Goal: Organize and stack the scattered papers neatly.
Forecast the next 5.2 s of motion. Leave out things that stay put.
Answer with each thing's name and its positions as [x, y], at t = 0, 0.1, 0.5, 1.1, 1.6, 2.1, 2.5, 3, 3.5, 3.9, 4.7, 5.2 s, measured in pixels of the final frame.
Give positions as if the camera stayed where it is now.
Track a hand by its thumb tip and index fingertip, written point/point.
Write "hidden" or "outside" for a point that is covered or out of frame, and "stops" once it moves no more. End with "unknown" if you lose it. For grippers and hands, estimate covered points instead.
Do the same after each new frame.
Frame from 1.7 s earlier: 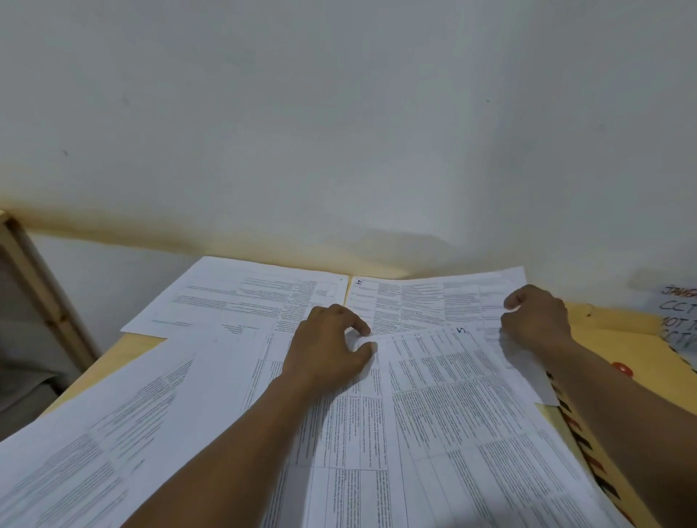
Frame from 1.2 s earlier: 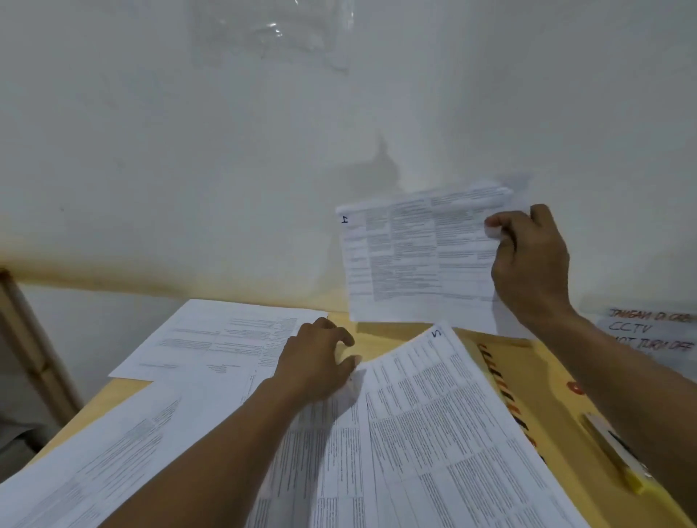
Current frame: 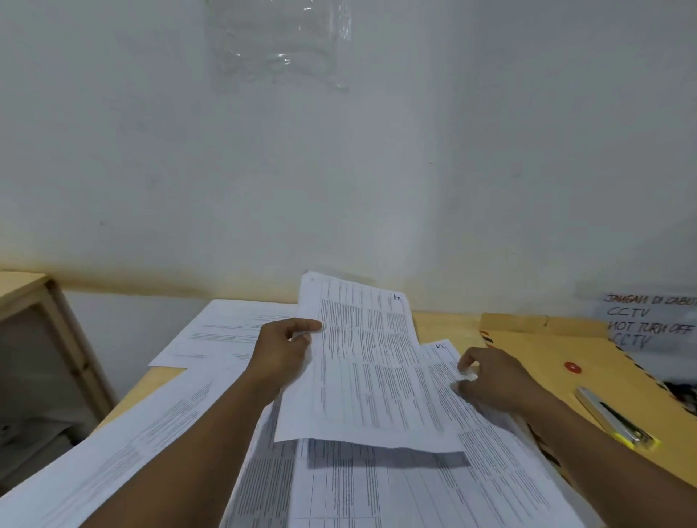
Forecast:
printed sheet marked 4 (top of paper stack): [365, 365] [359, 366] [360, 373] [395, 317] [324, 294] [255, 377] [266, 394] [295, 393] [341, 362] [357, 369] [247, 351] [237, 389]
printed sheet marked 5: [485, 457] [482, 458] [485, 455] [489, 319] [410, 341] hidden hidden hidden hidden hidden hidden hidden
printed paper sheet: [332, 484] [332, 484] [332, 484] [332, 484] [332, 484] [332, 484] [272, 526] [350, 399] [403, 385] hidden hidden hidden
printed paper sheet: [261, 474] [261, 474] [261, 474] [261, 474] [261, 474] [261, 474] [261, 474] [261, 474] [261, 474] [261, 474] [230, 516] outside
left hand: [302, 331]/[319, 327] [300, 333]/[317, 329] [303, 340]/[318, 334] [330, 297]/[339, 284] [279, 289]/[283, 275] [209, 358]/[224, 338] [223, 358]/[237, 336] [246, 361]/[259, 339] [297, 334]/[300, 316] [307, 330]/[312, 319] [193, 361]/[204, 333] [177, 393]/[193, 366]
right hand: [450, 386]/[461, 376] [446, 390]/[459, 377] [458, 392]/[462, 377] [473, 232]/[461, 221] [344, 230]/[356, 200] [339, 343]/[353, 316] [341, 375]/[347, 353] [376, 326]/[368, 316] [390, 257]/[398, 234] [408, 249]/[412, 244] [333, 333]/[338, 328] [312, 386]/[317, 354]

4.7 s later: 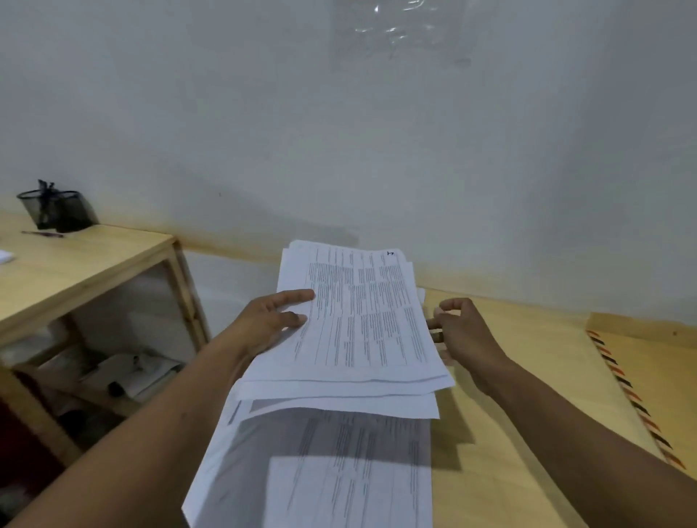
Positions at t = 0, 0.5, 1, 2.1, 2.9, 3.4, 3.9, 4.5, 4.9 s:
printed sheet marked 4 (top of paper stack): [351, 318] [339, 351] [338, 353] [394, 326] [288, 398] [312, 394] [373, 353] [322, 361] [327, 357]
printed paper sheet: [343, 457] [351, 496] [358, 504] hidden hidden hidden hidden hidden hidden
printed paper sheet: [223, 463] [223, 463] [223, 463] [223, 463] [368, 389] [387, 380] [446, 338] hidden hidden
printed paper sheet with sparse text: [301, 295] [301, 295] [301, 295] [301, 295] [301, 295] [301, 295] [346, 306] [401, 320] [411, 342]
left hand: [304, 320]/[314, 296] [289, 346]/[302, 324] [288, 348]/[301, 326] [346, 314]/[355, 292] [236, 376]/[254, 350] [262, 372]/[279, 348] [321, 333]/[333, 317] [280, 339]/[292, 315] [285, 341]/[296, 317]
right hand: [434, 311]/[437, 307] [408, 359]/[413, 329] [402, 356]/[412, 329] [454, 241]/[444, 248] [366, 377]/[386, 347] [397, 375]/[396, 351] [447, 260]/[444, 245] [418, 307]/[410, 294] [412, 341]/[404, 333]

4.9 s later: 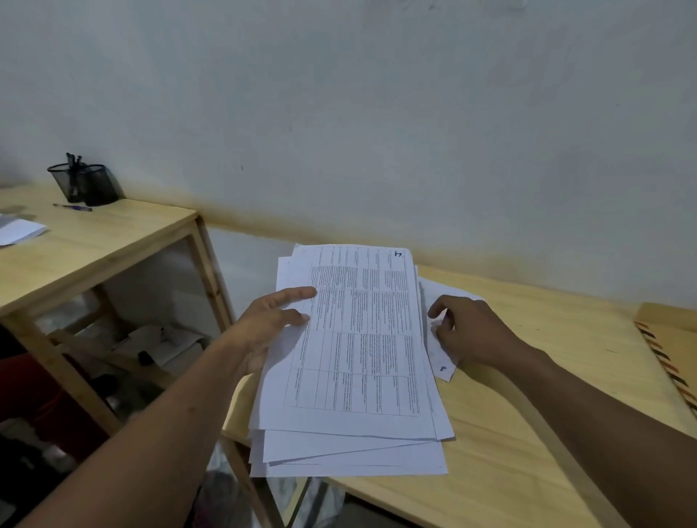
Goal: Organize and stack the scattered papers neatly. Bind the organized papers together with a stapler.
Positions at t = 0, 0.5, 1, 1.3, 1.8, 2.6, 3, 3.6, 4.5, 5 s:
printed sheet marked 4 (top of paper stack): [351, 340] [361, 348] [374, 347] [379, 349] [397, 345] [475, 298] [474, 286] [489, 343] [600, 268] [605, 263]
printed paper sheet with sparse text: [438, 327] [452, 331] [464, 331] [467, 322] [488, 349] hidden hidden hidden hidden hidden
left hand: [308, 321]/[319, 298] [314, 323]/[328, 301] [326, 318]/[340, 298] [332, 318]/[347, 298] [350, 310]/[365, 292] [414, 271]/[424, 249] [417, 263]/[424, 238] [436, 302]/[451, 282] [547, 214]/[563, 194] [549, 210]/[563, 192]
right hand: [440, 326]/[431, 318] [448, 332]/[457, 317] [473, 343]/[481, 314] [453, 341]/[493, 343] [481, 328]/[486, 320] [543, 210]/[563, 192] [526, 256]/[523, 236] [543, 316]/[530, 306] [684, 246]/[666, 233] [687, 241]/[678, 234]

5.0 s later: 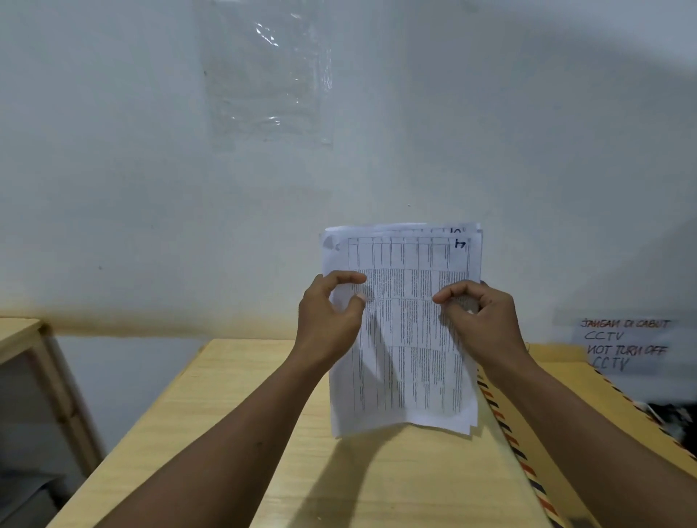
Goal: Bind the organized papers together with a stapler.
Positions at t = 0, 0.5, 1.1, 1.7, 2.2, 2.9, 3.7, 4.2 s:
printed sheet marked 4 (top of paper stack): [403, 329] [405, 333] [409, 408] [406, 446] [412, 457] [419, 464] [418, 469] [427, 466]
left hand: [361, 292]/[366, 278] [361, 315]/[369, 302] [365, 351]/[375, 347] [362, 356]/[369, 351] [367, 349]/[380, 343] [377, 354]/[373, 332] [365, 352]/[375, 342] [367, 358]/[381, 352]
right hand: [447, 305]/[436, 302] [445, 324]/[434, 323] [455, 324]/[454, 307] [405, 319]/[399, 313] [402, 325]/[394, 314] [406, 330]/[400, 323] [399, 327]/[391, 325] [410, 329]/[398, 327]

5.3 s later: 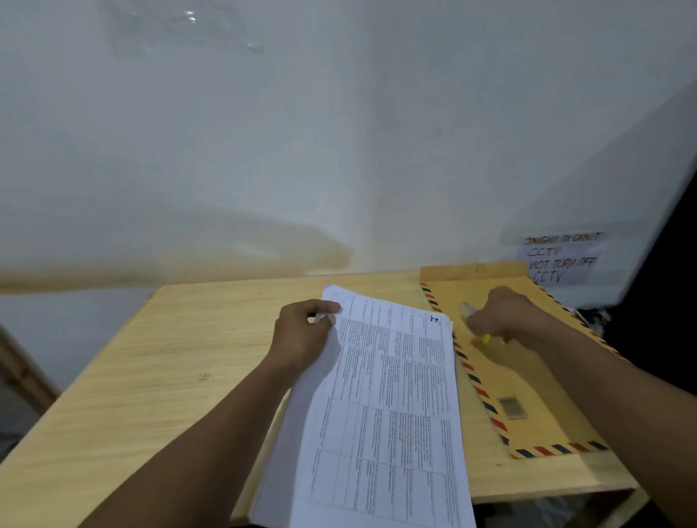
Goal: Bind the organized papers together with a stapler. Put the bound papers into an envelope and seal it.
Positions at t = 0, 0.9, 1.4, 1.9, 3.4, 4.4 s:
printed sheet marked 4 (top of paper stack): [376, 408] [323, 368] [321, 364] [324, 364] [341, 387] [364, 346]
silver and yellow stapler: [475, 322] [311, 220] [295, 215] [288, 211] [342, 296] hidden
left hand: [328, 315]/[342, 309] [269, 295]/[280, 281] [266, 293]/[278, 278] [270, 291]/[283, 273] [289, 334]/[295, 320] [309, 315]/[316, 303]
right hand: [471, 322]/[489, 327] [301, 195]/[301, 217] [280, 209]/[291, 228] [276, 200]/[285, 236] [341, 299]/[341, 294] [402, 284]/[398, 278]

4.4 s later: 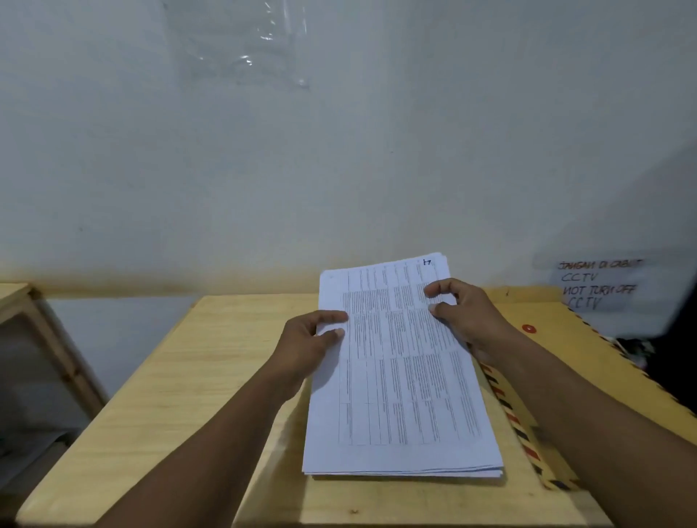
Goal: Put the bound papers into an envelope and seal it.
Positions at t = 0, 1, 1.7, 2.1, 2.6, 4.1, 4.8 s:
printed sheet marked 4 (top of paper stack): [394, 365] [401, 414] [401, 414] [401, 414] [401, 414] [382, 432] [381, 401]
brown envelope with striped edges: [572, 376] [579, 381] [654, 384] [604, 364] [576, 372] [542, 365] [542, 365]
left hand: [341, 331]/[348, 320] [356, 360]/[354, 350] [493, 355]/[496, 339] [499, 357]/[500, 367] [487, 365]/[482, 352] [342, 350]/[338, 356] [332, 343]/[329, 341]
right hand: [432, 305]/[428, 299] [462, 353]/[481, 338] [557, 379]/[560, 360] [560, 385]/[551, 379] [537, 376]/[539, 359] [421, 358]/[452, 368] [425, 319]/[428, 324]

